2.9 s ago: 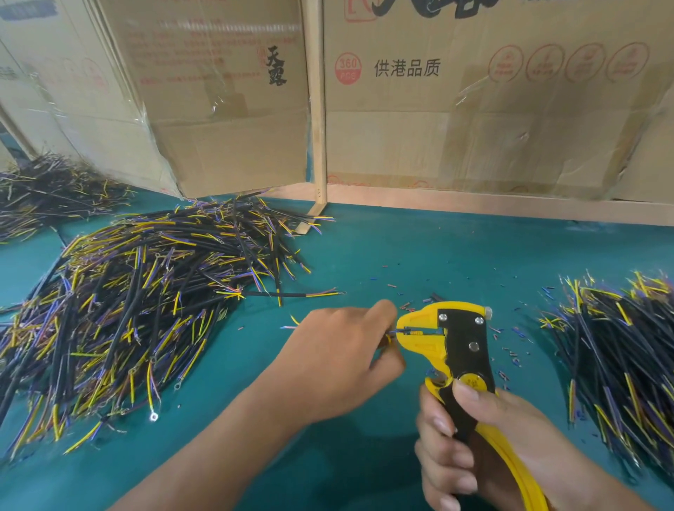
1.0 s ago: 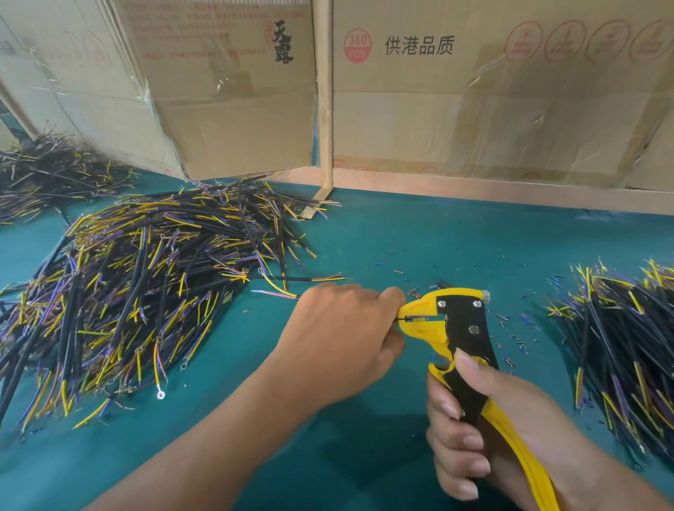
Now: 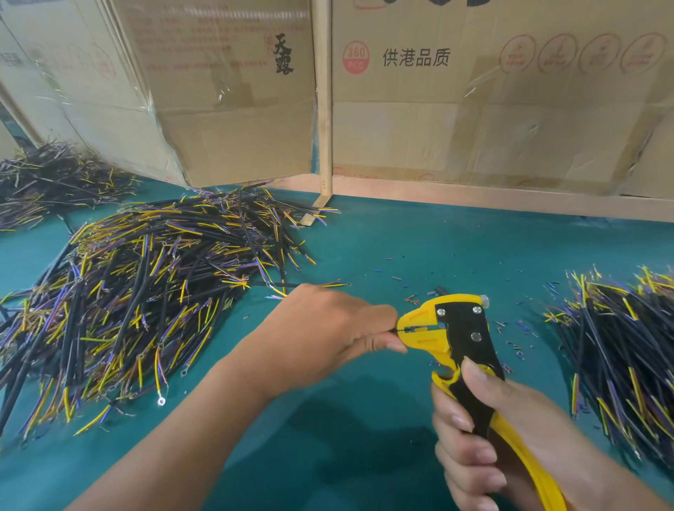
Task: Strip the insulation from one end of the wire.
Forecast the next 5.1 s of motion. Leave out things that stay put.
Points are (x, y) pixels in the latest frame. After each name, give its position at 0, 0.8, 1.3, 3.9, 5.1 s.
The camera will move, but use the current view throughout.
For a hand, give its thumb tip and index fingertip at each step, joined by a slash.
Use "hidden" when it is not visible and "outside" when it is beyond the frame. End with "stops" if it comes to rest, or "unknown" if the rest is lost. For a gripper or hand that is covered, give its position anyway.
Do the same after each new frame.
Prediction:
yellow and black wire stripper: hidden (483, 375) (490, 378) hidden (496, 360)
black cable with colored leads: hidden (349, 318) (364, 320) hidden (322, 302)

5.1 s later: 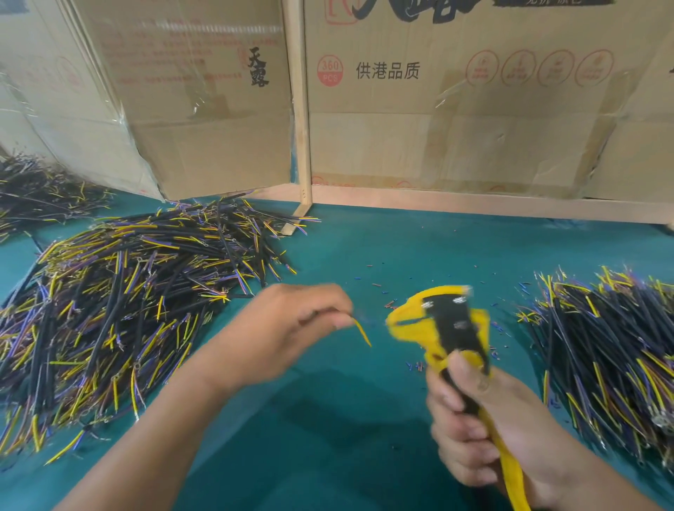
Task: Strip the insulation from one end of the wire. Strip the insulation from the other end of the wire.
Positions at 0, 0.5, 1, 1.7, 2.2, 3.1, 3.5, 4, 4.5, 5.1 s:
yellow and black wire stripper: (467, 363) (472, 332) (457, 336) (465, 341) (465, 340) (466, 346) (468, 343) (468, 343) (469, 341) (472, 332)
black cable with colored leads: (300, 314) (298, 304) (305, 301) (337, 343) (343, 346) (346, 359) (349, 352) (337, 333) (326, 322) (446, 325)
left hand: (340, 306)/(330, 316) (345, 296)/(338, 303) (353, 299)/(357, 297) (386, 338)/(400, 334) (392, 339)/(405, 334) (401, 356)/(413, 359) (399, 362)/(407, 369) (410, 353)/(408, 363) (394, 335)/(394, 351) (489, 271)/(474, 282)
right hand: (468, 356)/(463, 402) (459, 334)/(426, 348) (441, 338)/(411, 353) (433, 347)/(414, 358) (420, 348)/(425, 360) (422, 357)/(438, 379) (426, 356)/(439, 377) (426, 354)/(438, 374) (423, 357)/(441, 370) (445, 329)/(433, 340)

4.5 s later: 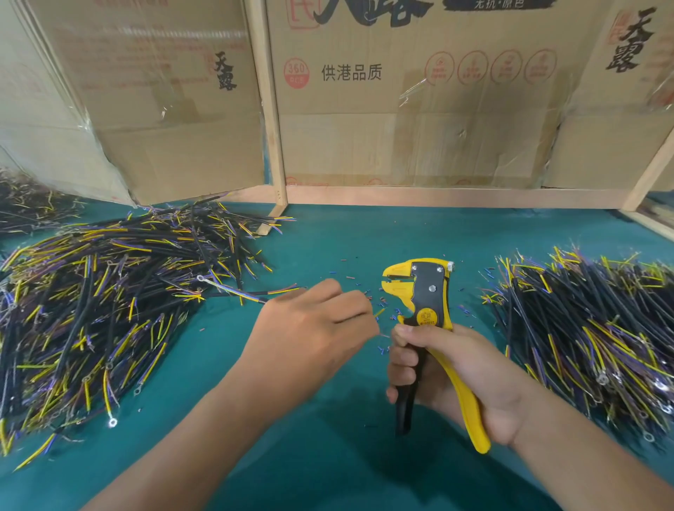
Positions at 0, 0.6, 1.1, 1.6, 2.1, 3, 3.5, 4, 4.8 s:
yellow and black wire stripper: (427, 317) (434, 312) (443, 334) (429, 315) (430, 315) (424, 311) stops
black cable with colored leads: (295, 310) (406, 304) (513, 290) hidden hidden hidden hidden hidden hidden
black cable with colored leads: (238, 294) (238, 294) (238, 294) (247, 295) (327, 254) (336, 284) (327, 293) (318, 296) (320, 293)
left hand: (360, 317)/(361, 333) (441, 251)/(428, 262) (536, 242)/(516, 261) (239, 302)/(231, 289) (330, 252)/(317, 222) (353, 269)/(354, 304) (338, 283)/(365, 292) (332, 255)/(361, 262) (338, 264)/(341, 260)
right hand: (386, 335)/(403, 346) (409, 310)/(399, 322) (414, 307)/(398, 313) (406, 307)/(395, 321) (406, 307)/(394, 323) (405, 306)/(392, 323) stops

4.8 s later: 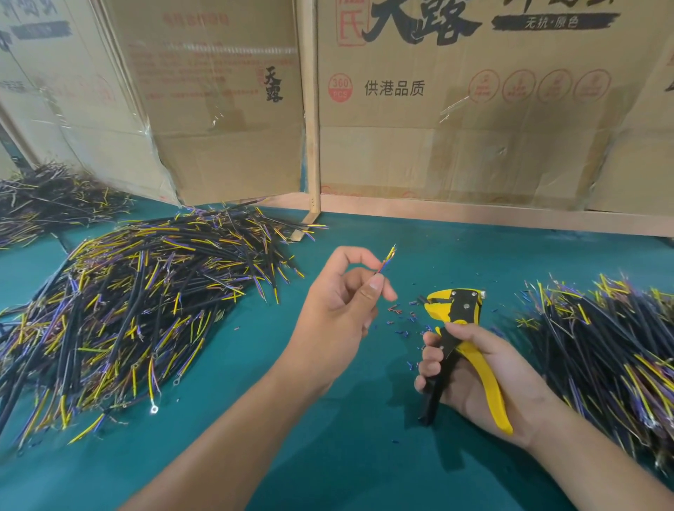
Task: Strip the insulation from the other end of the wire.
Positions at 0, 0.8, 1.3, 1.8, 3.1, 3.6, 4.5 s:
yellow and black wire stripper: (458, 330) (442, 328) (441, 331) (438, 330) (444, 348) (448, 345) (452, 352)
black cable with colored leads: (363, 306) (350, 305) (357, 312) (351, 303) (347, 308) (352, 308) (362, 307)
left hand: (376, 277)/(381, 273) (373, 280)/(384, 280) (400, 290)/(374, 301) (384, 287)/(398, 279) (382, 303)/(384, 309) (382, 313)/(391, 304) (390, 317)/(388, 311)
right hand: (438, 324)/(421, 340) (432, 357)/(401, 333) (431, 358)/(402, 338) (426, 352)/(399, 341) (420, 374)/(388, 350) (422, 374)/(390, 350) (428, 378)/(395, 363)

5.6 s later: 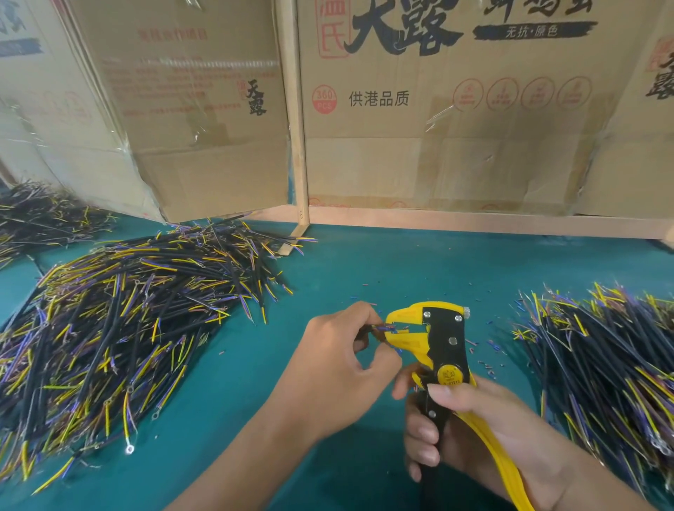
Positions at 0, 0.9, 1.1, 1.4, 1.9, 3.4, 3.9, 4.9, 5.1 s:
yellow and black wire stripper: (450, 376) (457, 376) (456, 377) (457, 373) (453, 377) (456, 407) (451, 406) (454, 388) (456, 389)
black cable with colored leads: (356, 337) (358, 347) (357, 350) (352, 349) (360, 352) (330, 377) (320, 390) (333, 383) (334, 383)
left hand: (387, 346)/(383, 346) (380, 331)/(390, 356) (383, 332)/(387, 356) (375, 327)/(371, 346) (377, 330)/(369, 350) (377, 341)/(380, 358) (372, 343)/(375, 364) (380, 337)/(378, 342) (379, 335)/(374, 335)
right hand: (418, 391)/(389, 395) (428, 375)/(416, 418) (430, 376)/(413, 418) (429, 372)/(413, 410) (427, 375)/(411, 414) (419, 400)/(414, 413) (417, 402)/(414, 425) (426, 383)/(424, 433) (428, 381)/(428, 437)

